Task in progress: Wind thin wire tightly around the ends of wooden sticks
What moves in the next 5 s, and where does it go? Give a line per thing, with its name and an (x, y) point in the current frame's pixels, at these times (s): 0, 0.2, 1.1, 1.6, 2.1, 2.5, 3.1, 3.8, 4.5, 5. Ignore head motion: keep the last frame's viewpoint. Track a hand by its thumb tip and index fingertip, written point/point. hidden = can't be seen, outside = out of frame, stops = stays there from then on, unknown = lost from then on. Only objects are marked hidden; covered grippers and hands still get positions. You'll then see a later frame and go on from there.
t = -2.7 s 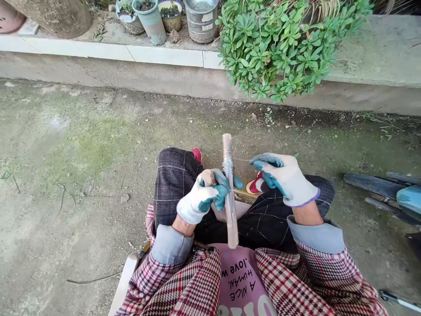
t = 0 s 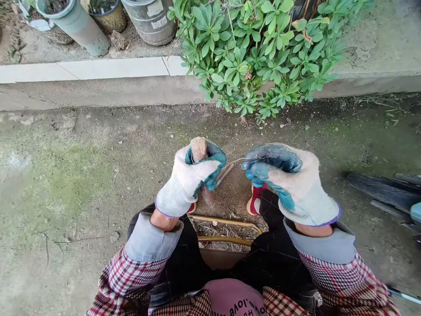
bare wooden stick with rough end: (199, 154) (202, 156) (215, 161) (211, 162) (221, 173) (211, 184) (184, 169) (199, 170) (203, 171) (206, 174)
thin metal wire: (236, 161) (237, 163) (240, 164) (237, 165) (237, 172) (237, 177) (222, 167) (233, 172) (236, 175) (238, 175)
left hand: (220, 164)/(216, 160) (222, 165)/(218, 162) (234, 173)/(231, 171) (232, 172)/(229, 171) (229, 175)/(232, 172) (227, 189)/(234, 184) (220, 183)/(217, 173) (231, 179)/(224, 177) (233, 181)/(229, 176) (235, 182)/(233, 176)
right hand: (252, 167)/(252, 157) (252, 166)/(252, 157) (249, 173)/(243, 164) (246, 170)/(239, 165) (244, 174)/(240, 175) (238, 183)/(241, 183) (258, 158)/(261, 159) (239, 178)/(232, 175) (245, 177)/(235, 176) (244, 180)/(242, 176)

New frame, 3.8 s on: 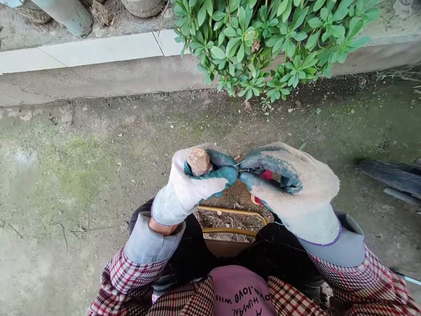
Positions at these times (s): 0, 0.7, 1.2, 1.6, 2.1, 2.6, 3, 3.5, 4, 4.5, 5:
bare wooden stick with rough end: (199, 163) (204, 164) (207, 167) (208, 179) (204, 159) (219, 171) (213, 166) (208, 172) (210, 178) (211, 177) (212, 172)
thin metal wire: (237, 165) (241, 168) (244, 167) (239, 162) (235, 157) (239, 161) (242, 165) (241, 163) (244, 167) (241, 167) hidden
left hand: (235, 173)/(227, 171) (238, 175)/(233, 169) (240, 176)/(237, 169) (238, 181)/(239, 170) (224, 165)/(225, 160) (229, 174)/(231, 171) (235, 175)/(235, 173) (231, 174)/(232, 171) (236, 174)/(239, 176) (235, 178)/(231, 178) (239, 175)/(237, 173)
right hand: (245, 172)/(237, 168) (252, 170)/(240, 169) (250, 173)/(247, 169) (243, 168)/(252, 179) (256, 164)/(258, 163) (242, 171)/(238, 164) (251, 169)/(249, 164) (247, 168)/(245, 161) (249, 172)/(243, 171) (248, 172)/(237, 163) (251, 172)/(238, 162)

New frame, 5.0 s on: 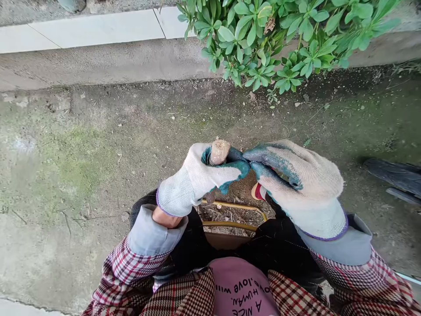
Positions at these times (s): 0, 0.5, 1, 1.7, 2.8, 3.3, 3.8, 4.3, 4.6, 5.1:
bare wooden stick with rough end: (216, 167) (217, 159) (211, 172) (212, 154) (216, 179) stops
left hand: (244, 170)/(242, 169) (244, 166)/(242, 166) (242, 171)/(244, 167) (235, 161)/(237, 158) (242, 166)/(233, 172) (242, 169)/(235, 169) (245, 178)/(245, 179) (239, 164)/(237, 162) (240, 165)/(237, 163) (248, 179)/(248, 177)
right hand: (257, 167)/(244, 157) (254, 167)/(248, 158) (248, 163)/(258, 169) (255, 166)/(250, 157) (255, 172)/(241, 169) (255, 173)/(244, 168) (248, 165)/(255, 177) (252, 166)/(246, 159) (249, 167)/(250, 162) (246, 164)/(258, 177)

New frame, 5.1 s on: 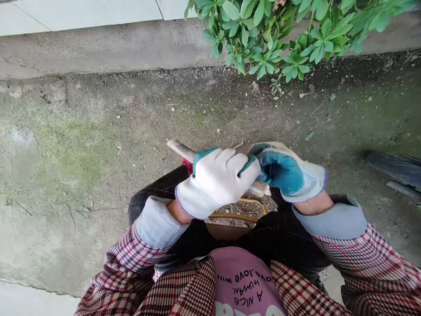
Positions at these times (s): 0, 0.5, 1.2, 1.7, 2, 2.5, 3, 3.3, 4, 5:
bare wooden stick with rough end: (217, 169) (217, 163) (216, 165) (217, 164) (217, 167) (218, 164) (215, 164) (232, 158) (230, 157) (220, 158)
left hand: (251, 170)/(250, 169) (240, 156)/(240, 152) (249, 165)/(248, 169) (243, 155)/(242, 152) (243, 157)/(239, 155) (245, 162)/(242, 156) (246, 165)/(244, 165) (243, 160)/(244, 156) (243, 161)/(243, 157) (245, 144)/(243, 140)
right hand: (249, 155)/(261, 169) (257, 156)/(251, 149) (252, 157)/(261, 168) (258, 156)/(250, 148) (259, 162)/(250, 151) (256, 159)/(250, 155) (248, 159)/(254, 166) (252, 146)/(252, 152) (254, 160)/(252, 160) (239, 159)/(238, 144)

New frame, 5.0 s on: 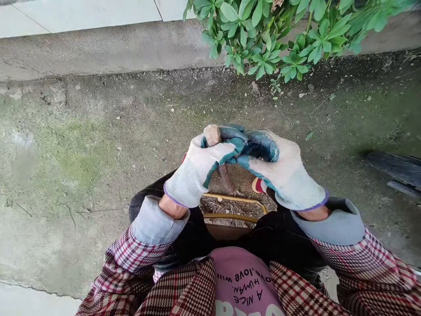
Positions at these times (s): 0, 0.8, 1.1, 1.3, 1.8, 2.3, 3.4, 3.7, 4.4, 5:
bare wooden stick with rough end: (219, 158) (220, 161) (217, 161) (208, 159) (210, 166) (222, 151) (221, 155) (220, 154) (210, 146) (214, 144)
thin metal wire: hidden (247, 139) (248, 143) (249, 145) (260, 140) (253, 152) (253, 165) (252, 162) (253, 150) (249, 139)
left hand: (244, 144)/(242, 140) (244, 139)/(238, 141) (242, 140)/(239, 140) (233, 142)/(234, 139) (240, 150)/(242, 151) (243, 159)/(246, 154) (243, 165)/(247, 163) (243, 163)/(245, 163) (236, 157)/(239, 154) (237, 152)/(239, 147)
right hand: (239, 159)/(237, 144) (239, 154)/(241, 136) (238, 162)/(245, 163) (271, 139)/(264, 148) unknown

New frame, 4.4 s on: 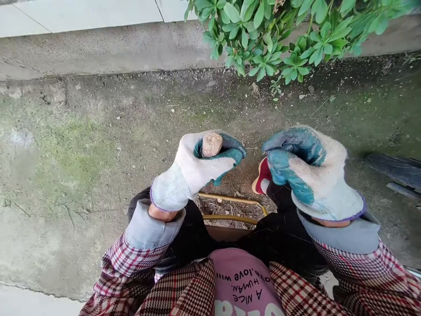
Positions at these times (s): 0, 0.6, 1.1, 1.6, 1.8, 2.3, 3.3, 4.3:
bare wooden stick with rough end: (211, 147) (216, 145) (227, 160) (229, 164) (232, 170) (202, 154) (219, 165) (219, 164)
thin metal wire: (255, 152) (250, 141) (252, 153) (255, 158) (254, 159) (252, 163) (248, 149) (250, 145)
left hand: (238, 159)/(241, 156) (238, 154)/(241, 149) (241, 163)/(245, 153) (247, 168)/(250, 158) (239, 169)/(249, 160) (232, 155)/(233, 155) (246, 155)/(249, 123) (246, 150)/(239, 150)
right hand: (265, 155)/(265, 149) (256, 159)/(254, 152) (255, 166)/(253, 156) (257, 167)/(256, 166) (256, 169)/(254, 168) (266, 158)/(270, 158) (248, 159)/(246, 141) (256, 147)/(260, 146)

